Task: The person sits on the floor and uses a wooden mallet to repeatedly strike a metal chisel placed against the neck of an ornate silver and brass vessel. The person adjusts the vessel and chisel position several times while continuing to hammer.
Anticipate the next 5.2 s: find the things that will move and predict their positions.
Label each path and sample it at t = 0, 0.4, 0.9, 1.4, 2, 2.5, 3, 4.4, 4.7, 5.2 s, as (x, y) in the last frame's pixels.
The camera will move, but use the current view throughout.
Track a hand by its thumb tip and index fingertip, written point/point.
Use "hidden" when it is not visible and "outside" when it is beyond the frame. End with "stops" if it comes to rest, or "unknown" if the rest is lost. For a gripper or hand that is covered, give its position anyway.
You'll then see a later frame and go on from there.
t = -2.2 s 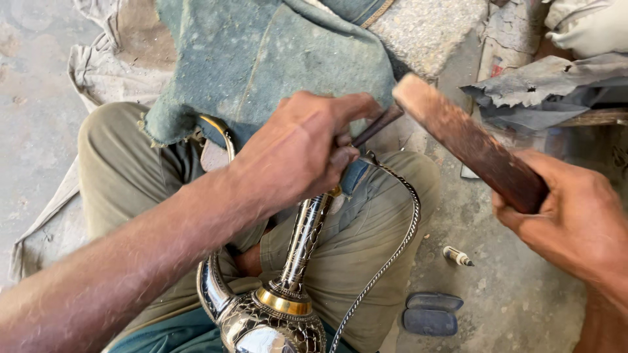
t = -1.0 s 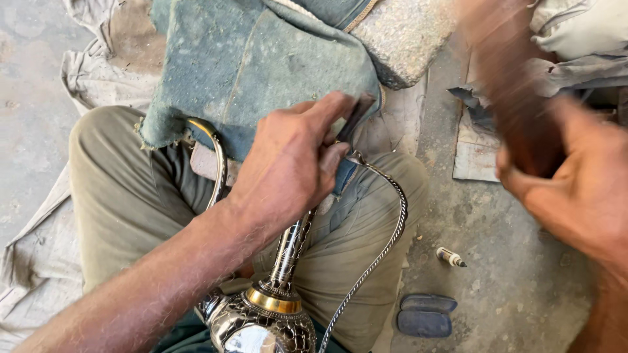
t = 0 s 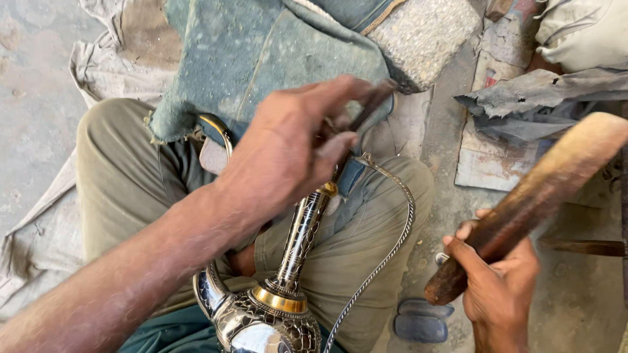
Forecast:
wooden mallet: (525, 206) (551, 95) (455, 44) (514, 40) (569, 179) (508, 167) (522, 73) (510, 194) (511, 186) (585, 160)
dark metal chisel: (366, 112) (322, 101) (331, 100) (350, 110) (373, 121) (375, 125) (351, 113) (393, 126) (395, 127) (387, 123)
left hand: (353, 136)/(372, 100) (333, 133)/(312, 94) (339, 135)/(322, 85) (346, 141)/(345, 91) (356, 142)/(381, 98) (359, 140)/(391, 97) (339, 139)/(350, 87) (370, 137)/(401, 104) (366, 127)/(406, 105) (366, 136)/(396, 97)
right hand: (451, 239)/(476, 211) (483, 176)/(499, 137) (516, 80)/(502, 48) (529, 113)/(530, 75) (505, 208)/(555, 138) (499, 229)/(523, 181) (514, 158)/(536, 119) (476, 246)/(502, 195) (477, 234)/(502, 200) (515, 208)/(552, 165)

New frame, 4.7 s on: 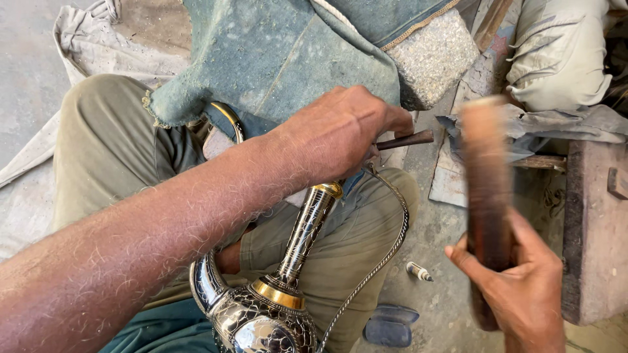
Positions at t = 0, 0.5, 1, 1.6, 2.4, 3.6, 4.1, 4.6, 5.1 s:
wooden mallet: (488, 206) (551, 189) (501, 156) (588, 91) (493, 119) (564, 225) (493, 172) (484, 233) (404, 278)
dark metal chisel: (398, 142) (392, 137) (380, 124) (359, 113) (362, 112) (365, 132) (372, 137) (241, 141) (189, 240)
left hand: (372, 139)/(410, 123) (372, 147)/(404, 115) (361, 141)/(379, 103) (358, 141)/(357, 95) (358, 143)/(358, 96) (359, 157)/(373, 113) (356, 157)/(377, 115) (246, 165)/(256, 139) (214, 234)/(211, 239)
right hand: (455, 246)/(479, 218) (491, 226)/(523, 191) (506, 217)/(520, 186) (520, 154)/(531, 100) (515, 169)/(506, 122) (537, 201)/(565, 176) (503, 208)/(522, 172) (425, 271)/(444, 255) (339, 295)/(357, 284)

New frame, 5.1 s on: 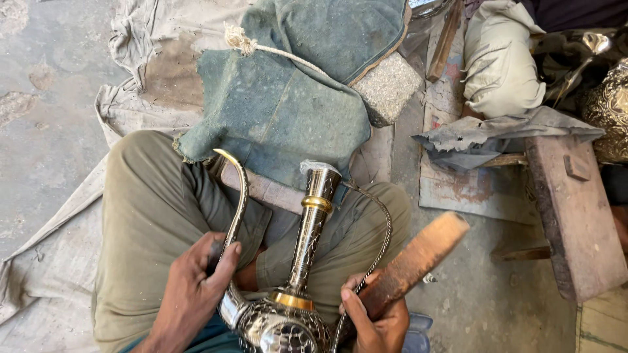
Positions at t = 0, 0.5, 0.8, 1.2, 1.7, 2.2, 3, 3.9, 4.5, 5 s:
wooden mallet: (404, 272) (393, 285) (378, 276) (378, 263) (352, 253) (352, 264) (325, 275) (294, 260) stops
dark metal chisel: (215, 255) (181, 297) (167, 301) (180, 293) (158, 296) (172, 303) (254, 204) (278, 246) (285, 249) (280, 241)
ornate silver and brass ewer: (294, 289) (281, 312) (269, 311) (271, 299) (261, 293) (263, 301) (235, 274) (241, 271) (252, 279) (254, 271)
left hand: (236, 247)/(233, 254) (212, 277)/(203, 266) (197, 288)/(186, 266) (203, 289)/(190, 266) (190, 287)/(179, 267) (191, 295)/(159, 266) (268, 222)/(251, 182) (290, 258)/(276, 207) (294, 262)/(282, 213) (291, 252)/(278, 209)
right hand: (348, 291)/(362, 279) (338, 293)/(352, 284) (324, 285)/(337, 274) (322, 283)/(336, 272) (307, 282)/(322, 269) (310, 288)/(321, 276) (340, 265)/(346, 243) (290, 188)/(323, 153) (314, 193)/(324, 167) (299, 190)/(309, 169)

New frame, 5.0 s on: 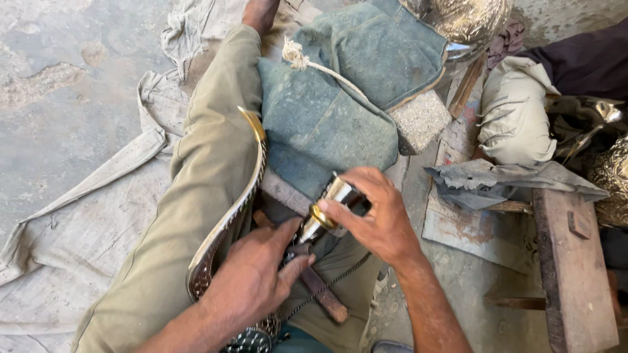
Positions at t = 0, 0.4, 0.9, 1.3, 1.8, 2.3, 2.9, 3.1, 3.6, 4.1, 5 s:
wooden mallet: (306, 273) (306, 273) (306, 273) (306, 273) (297, 265) (447, 277) (449, 207) (448, 192) (467, 174) (512, 176) (465, 216)
dark metal chisel: (297, 252) (302, 230) (290, 238) (289, 227) (343, 124) (384, 146) (398, 160) (393, 158) (365, 149) (347, 153) (391, 153)
ornate silver and brass ewer: (270, 277) (281, 287) (272, 290) (270, 277) stops
blue-green cloth pad: (324, 126) (324, 126) (326, 123) (294, 104) stops
left hand: (307, 265)/(299, 220) (320, 239)/(302, 212) (309, 244)/(292, 205) (301, 235)/(284, 195) (335, 152)/(331, 144) (363, 143)/(400, 132) (374, 145)/(409, 150) (375, 142)/(394, 145) (346, 167)/(374, 126) (332, 173)/(357, 138) (371, 146)/(405, 135)
right hand: (325, 206)/(335, 186) (378, 143)/(378, 121) (356, 139)/(362, 102) (388, 227)/(393, 211) (308, 301)/(300, 253) (411, 315)/(432, 275) (423, 252)/(439, 238) (428, 244)/(440, 226) (454, 226)/(473, 213) (466, 218)/(483, 225) (417, 258)/(434, 234)

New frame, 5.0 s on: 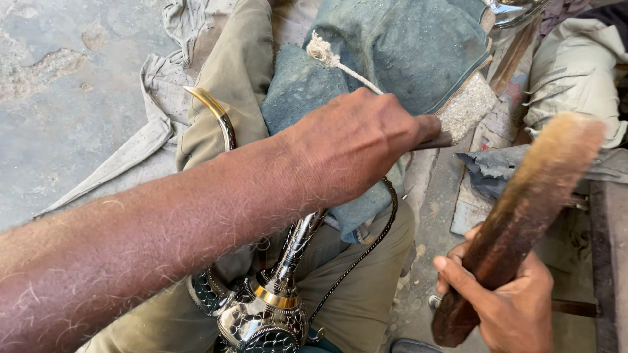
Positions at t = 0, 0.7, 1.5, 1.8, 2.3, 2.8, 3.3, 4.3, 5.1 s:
wooden mallet: (515, 226) (491, 170) (499, 246) (439, 251) (429, 270) (512, 244) (521, 208) (598, 45) (545, 85)
dark metal chisel: (422, 144) (405, 132) (421, 166) (415, 184) (407, 190) (411, 134) (416, 148) (358, 109) (362, 120)
left hand: (396, 136)/(440, 122) (358, 148)/(403, 111) (404, 145)/(425, 150) (402, 155)/(438, 168) (408, 168)/(429, 179) (382, 136)/(425, 114) (382, 142)/(439, 115) (354, 143)/(357, 89) (357, 151)/(358, 98)
right hand: (447, 264)/(470, 237) (480, 232)/(495, 211) (434, 274)/(455, 257) (411, 281)/(430, 270) (389, 279)/(410, 275) (461, 266)/(504, 233) (467, 242)/(506, 199) (564, 165)/(564, 157) (551, 166)/(577, 140)

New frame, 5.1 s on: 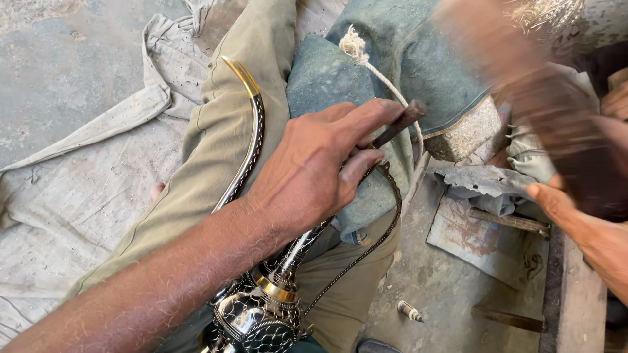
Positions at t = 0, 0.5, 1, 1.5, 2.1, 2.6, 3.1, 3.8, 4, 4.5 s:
wooden mallet: (549, 123) (588, 216) (554, 247) (522, 252) (550, 173) (572, 121) (501, 102) (623, 250) (600, 113) outside
dark metal chisel: (392, 128) (409, 142) (419, 169) (426, 137) (390, 121) (386, 125) (354, 113) (384, 123) (385, 124) (380, 120)
left hand: (380, 157)/(395, 106) (386, 168)/(416, 127) (387, 176)/(437, 146) (405, 159)/(454, 133) (375, 151)/(398, 90) (375, 153)/(392, 106) (363, 149)/(349, 99) (378, 155)/(397, 97) (376, 155)/(392, 99) (374, 150)/(388, 94)
right hand: (536, 195)/(560, 176) (514, 237)/(546, 205) (481, 259)/(522, 234) (436, 265)/(463, 255) (529, 239)/(552, 206) (544, 185)/(547, 153) (539, 142)/(539, 124) (577, 195)/(575, 203) (575, 217)/(567, 221) (592, 227)/(592, 238)

